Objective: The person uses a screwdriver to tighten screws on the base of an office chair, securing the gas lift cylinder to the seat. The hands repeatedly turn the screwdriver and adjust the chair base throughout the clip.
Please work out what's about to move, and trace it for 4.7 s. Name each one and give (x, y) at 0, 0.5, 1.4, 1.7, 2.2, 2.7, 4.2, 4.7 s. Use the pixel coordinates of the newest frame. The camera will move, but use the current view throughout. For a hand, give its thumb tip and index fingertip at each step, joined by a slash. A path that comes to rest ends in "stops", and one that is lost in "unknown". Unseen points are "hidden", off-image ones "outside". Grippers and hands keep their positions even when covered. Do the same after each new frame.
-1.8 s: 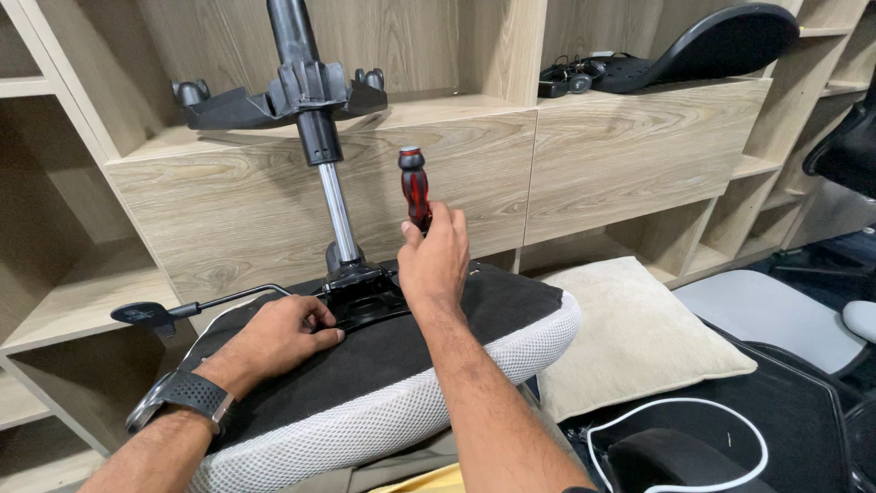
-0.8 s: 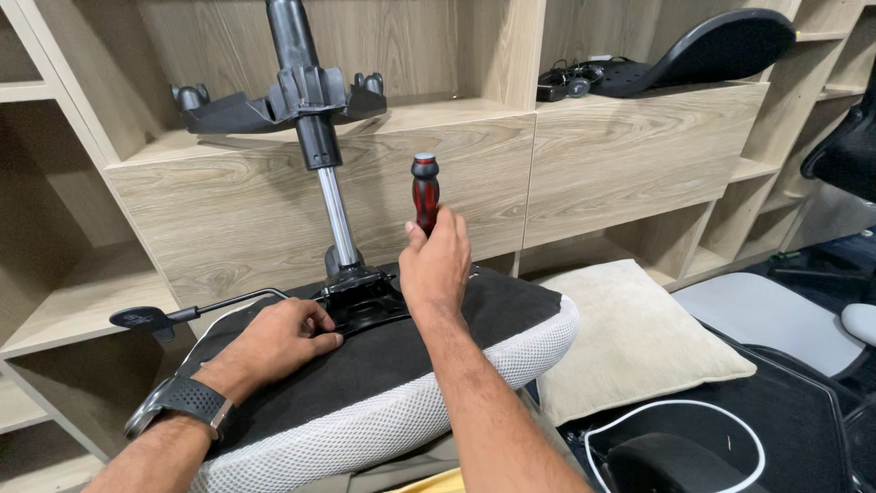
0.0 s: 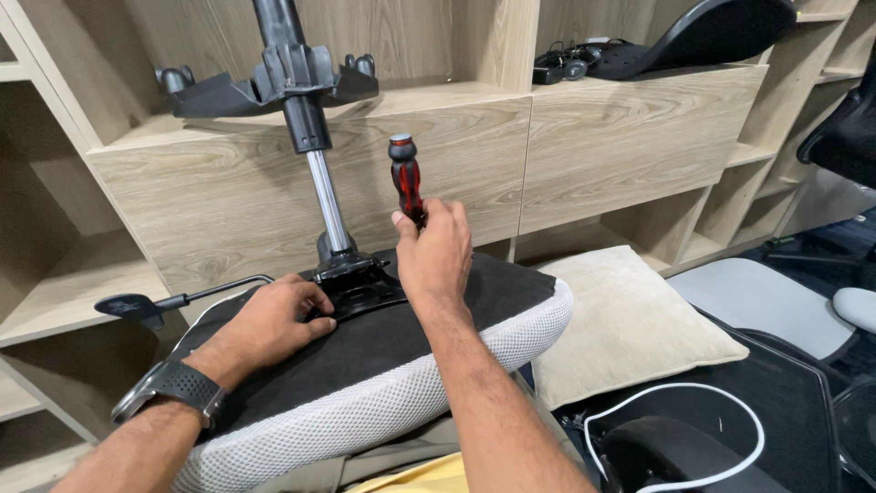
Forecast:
red and black screwdriver: (409, 194) (389, 233) (357, 198) (317, 190) (291, 199) (275, 219) (290, 220) (288, 220)
left hand: (331, 326)/(324, 313) (302, 318)/(294, 317) (287, 334)/(288, 329) (280, 341)/(289, 334) (298, 337)/(287, 332) (304, 330)/(289, 319) (308, 332)/(292, 323) (313, 331)/(291, 323)
right hand: (398, 215)/(416, 212) (363, 240)/(377, 236) (338, 194)/(358, 205) (287, 188)/(319, 189) (264, 213)/(297, 192) (258, 261)/(287, 224) (282, 268)/(298, 249) (294, 262)/(286, 252)

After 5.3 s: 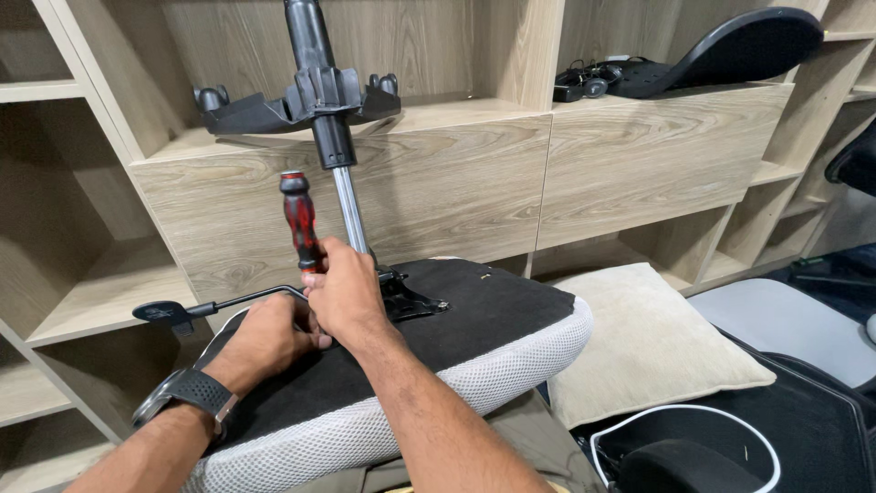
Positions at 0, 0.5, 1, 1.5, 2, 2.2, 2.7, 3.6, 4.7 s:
left hand: (329, 344)/(307, 340) (329, 343)/(310, 336) (328, 344)/(312, 336) (324, 333)/(313, 310) (330, 339)/(311, 330) stops
right hand: (310, 280)/(313, 262) (288, 265)/(315, 253) (299, 263)/(312, 245) (298, 261)/(284, 250) (311, 255)/(281, 247) (284, 243)/(297, 239) (296, 265)/(305, 252) (305, 257)/(304, 226) (288, 264)/(303, 245)

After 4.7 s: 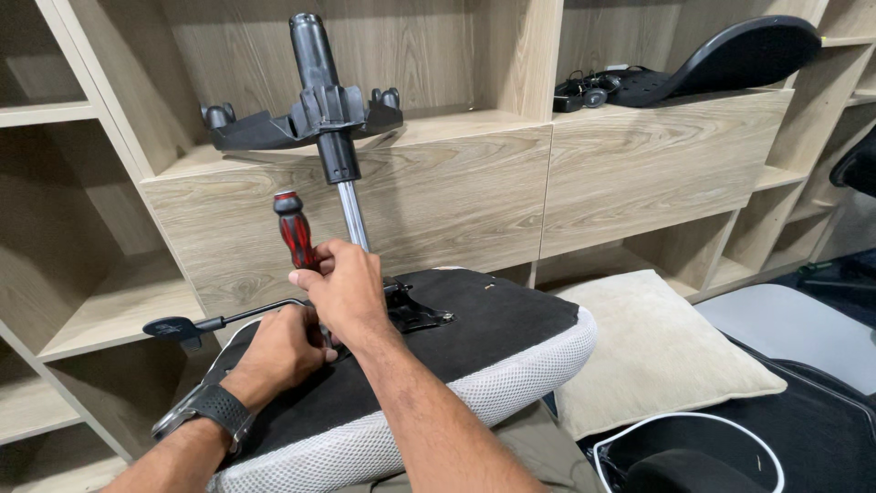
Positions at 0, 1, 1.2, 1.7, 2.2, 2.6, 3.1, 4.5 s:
red and black screwdriver: (298, 244) (324, 241) (310, 241) (309, 244) (299, 245) (305, 245) stops
right hand: (294, 275)/(310, 257) (301, 270)/(322, 260) (291, 277)/(311, 254) (311, 273)/(310, 261) (286, 278)/(310, 269) (307, 281)/(307, 278) (295, 270)/(320, 264) (292, 264)/(316, 255)

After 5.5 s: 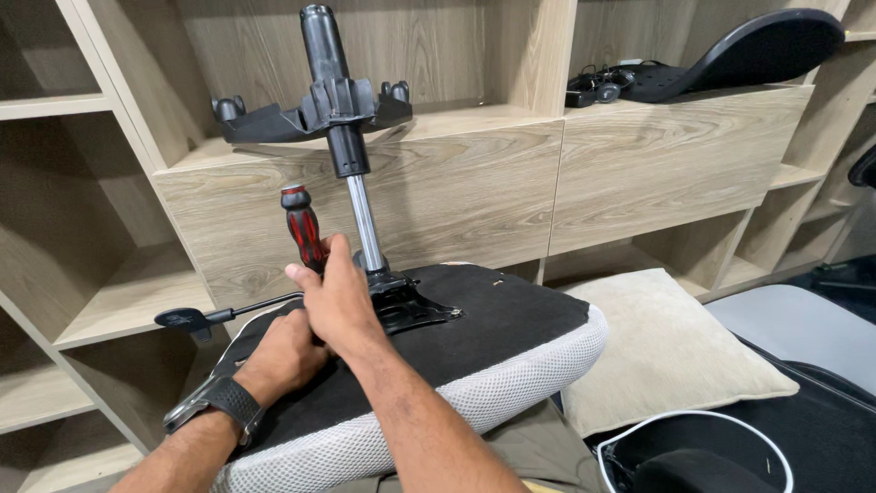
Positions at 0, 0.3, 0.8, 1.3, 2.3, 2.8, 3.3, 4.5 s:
red and black screwdriver: (307, 240) (305, 244) (309, 240) (301, 244) (307, 242) (306, 242) (306, 241) (377, 268)
left hand: (333, 346)/(324, 333) (346, 350)/(322, 344) (338, 351)/(327, 343) (341, 351)/(324, 346) (337, 349)/(327, 338) (338, 350)/(324, 335) (342, 348)/(324, 339) (325, 313)/(318, 299)
right hand: (295, 269)/(319, 254) (307, 274)/(324, 252) (298, 271)/(317, 256) (314, 272)/(313, 258) (301, 281)/(323, 262) (310, 283)/(314, 272) (311, 274)/(305, 272) (387, 236)/(381, 251)

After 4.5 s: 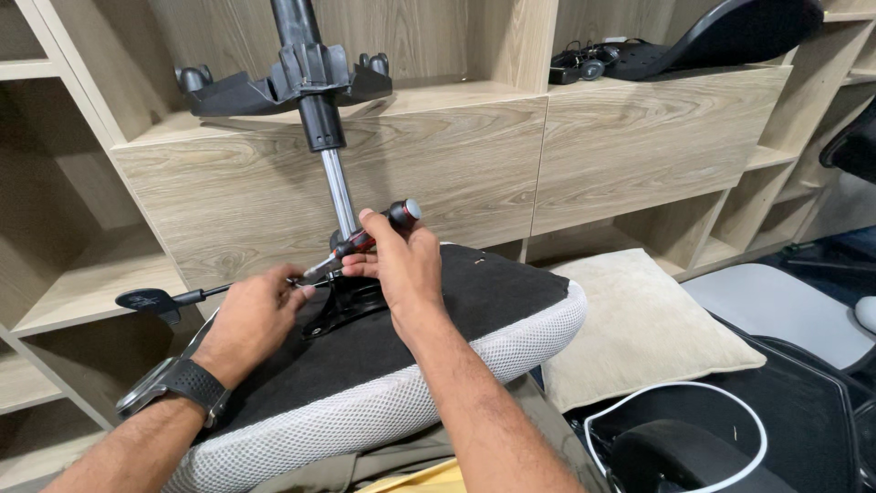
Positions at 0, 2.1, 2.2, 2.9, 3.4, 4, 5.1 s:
red and black screwdriver: (359, 242) hidden hidden (314, 201) (299, 198) (300, 199) (302, 208)
left hand: (307, 290)/(299, 276) (321, 301)/(290, 293) (320, 302)/(290, 293) (297, 318)/(306, 311) (306, 328)/(308, 326) (316, 329)/(303, 323) (328, 329)/(296, 330)

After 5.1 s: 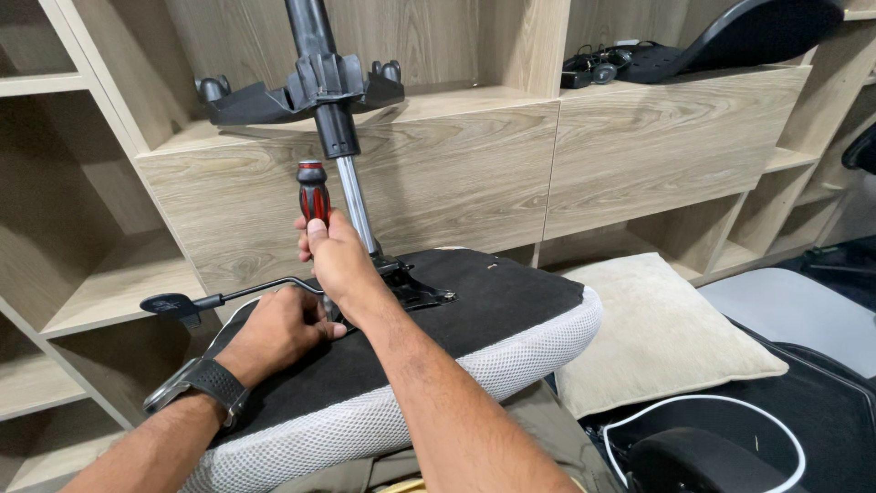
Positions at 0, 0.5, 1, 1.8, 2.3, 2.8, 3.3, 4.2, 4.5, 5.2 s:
red and black screwdriver: (316, 214) (299, 218) (291, 225) (309, 222) (308, 221) (301, 226) (307, 223) (304, 223) (311, 225) (303, 224)
left hand: (341, 332)/(310, 333) (333, 329)/(321, 317) (333, 328)/(316, 317) (338, 332)/(315, 326) (338, 332)/(314, 328) (340, 330)/(319, 313) (326, 306)/(322, 287) (328, 322)/(314, 307) (331, 332)/(318, 321) (336, 329)/(319, 318)
right hand: (309, 221)/(300, 224) (293, 259)/(309, 235) (293, 259)/(300, 240) (316, 252)/(312, 242) (295, 248)/(312, 242) (307, 251)/(297, 255) (319, 261)/(314, 242) (306, 254)/(314, 232) (298, 260)/(326, 250) (303, 255)/(303, 243)

